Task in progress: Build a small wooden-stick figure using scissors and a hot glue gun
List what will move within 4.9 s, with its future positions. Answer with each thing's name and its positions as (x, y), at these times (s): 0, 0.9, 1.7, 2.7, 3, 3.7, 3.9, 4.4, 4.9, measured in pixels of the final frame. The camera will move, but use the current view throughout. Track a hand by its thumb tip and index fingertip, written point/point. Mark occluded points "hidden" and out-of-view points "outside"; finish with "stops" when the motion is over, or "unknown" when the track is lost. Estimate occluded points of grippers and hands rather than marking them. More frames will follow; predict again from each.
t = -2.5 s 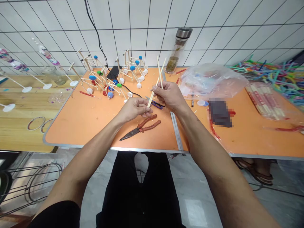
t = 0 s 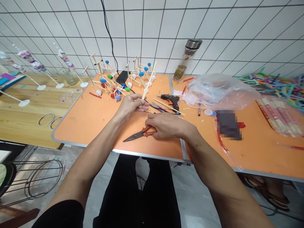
red-handled pliers: (142, 134) (159, 90) (155, 94) (155, 96) (155, 96) (154, 96) (153, 96) (153, 95) (156, 112)
bunch of wooden sticks: (147, 89) (140, 83) (149, 90) (149, 93) (149, 95) (149, 96) (146, 100) (144, 99) (138, 93)
left hand: (146, 101)/(146, 99) (143, 94)/(142, 92) (148, 101)/(149, 98) (147, 105)/(151, 96) (147, 105)/(151, 97) (147, 106)/(150, 97) (146, 105)/(150, 97) (146, 104)/(149, 98) (143, 95)/(139, 95)
right hand: (150, 133)/(151, 131) (157, 96)/(156, 98) (155, 102)/(157, 106) (157, 104)/(157, 105) (158, 104)/(155, 105) (154, 104)/(158, 107) (153, 104)/(159, 108) (155, 102)/(159, 107) (159, 119)/(162, 118)

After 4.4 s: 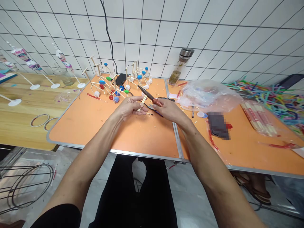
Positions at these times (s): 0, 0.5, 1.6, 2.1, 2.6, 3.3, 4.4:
red-handled pliers: (152, 98) (154, 113) (146, 127) stops
bunch of wooden sticks: (143, 101) (137, 95) (147, 104) (147, 105) (145, 108) (144, 105) (142, 102)
left hand: (145, 106)/(147, 100) (142, 98)/(138, 97) (151, 107)/(147, 106) (152, 108)/(148, 107) (151, 108)/(149, 107) (149, 105)/(146, 104) (146, 99)/(143, 100)
right hand: (153, 104)/(157, 108) (157, 120)/(160, 119) (143, 113)/(145, 94) (144, 114)/(145, 98) (143, 117)/(144, 102) (141, 114)/(144, 94) (162, 94)/(161, 92)

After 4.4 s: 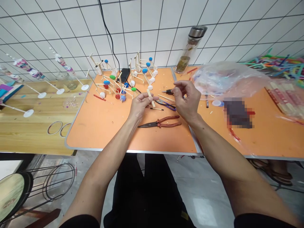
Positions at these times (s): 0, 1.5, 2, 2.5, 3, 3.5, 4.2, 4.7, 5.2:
right hand: (174, 88)/(172, 85) (168, 92)/(161, 91) (154, 103)/(153, 100) (155, 106)/(155, 103) (155, 105)/(156, 105) (157, 105)/(157, 104) (158, 105)/(158, 105) (157, 105)/(158, 105) (157, 103)/(158, 105)

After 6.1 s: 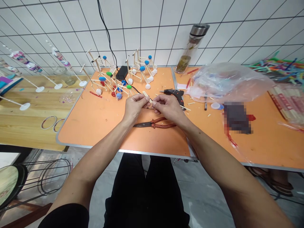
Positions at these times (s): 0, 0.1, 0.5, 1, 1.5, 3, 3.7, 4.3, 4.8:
bunch of wooden sticks: (147, 97) (147, 97) (146, 96) (146, 95) (146, 95) (155, 106) (154, 105) (151, 103) (149, 101)
single wooden stick: (182, 107) (182, 107) (182, 107) (182, 107) (182, 107) (182, 107) (182, 107) (182, 107) (170, 101)
left hand: (153, 96)/(148, 100) (153, 96)/(148, 99) (151, 94)/(145, 99) (154, 97)/(150, 100) (156, 97)/(151, 99) (158, 110)/(157, 109) (158, 110)/(156, 108) (154, 107)/(152, 106) (152, 104)/(150, 104)
right hand: (150, 103)/(153, 106) (150, 102)/(153, 105) (148, 104)/(151, 109) (149, 104)/(151, 110) (148, 104)/(150, 109) (152, 101)/(154, 99) (161, 93)/(163, 90) (176, 101)/(181, 94) (174, 104)/(175, 104)

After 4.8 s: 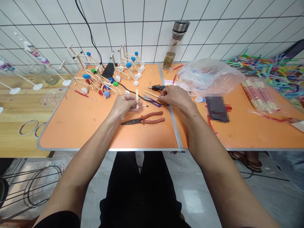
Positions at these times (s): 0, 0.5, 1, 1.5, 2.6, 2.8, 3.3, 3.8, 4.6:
black hot glue gun: (161, 88) (161, 88) (163, 89) (159, 84) (154, 75) (153, 76) (148, 83) stops
single wooden stick: (157, 96) (151, 95) (152, 114) stops
left hand: (141, 101)/(139, 101) (139, 100)/(137, 99) (140, 100)/(138, 100) (140, 101)/(137, 100) (137, 99)/(135, 98) (136, 98)/(134, 97) stops
right hand: (161, 100)/(163, 100) (159, 100)/(161, 102) (163, 96)/(167, 92) (162, 92)/(166, 84) (152, 78)/(153, 86) (150, 83)/(152, 88) (145, 90)/(148, 91) (142, 91)/(147, 93) (141, 91)/(145, 91)

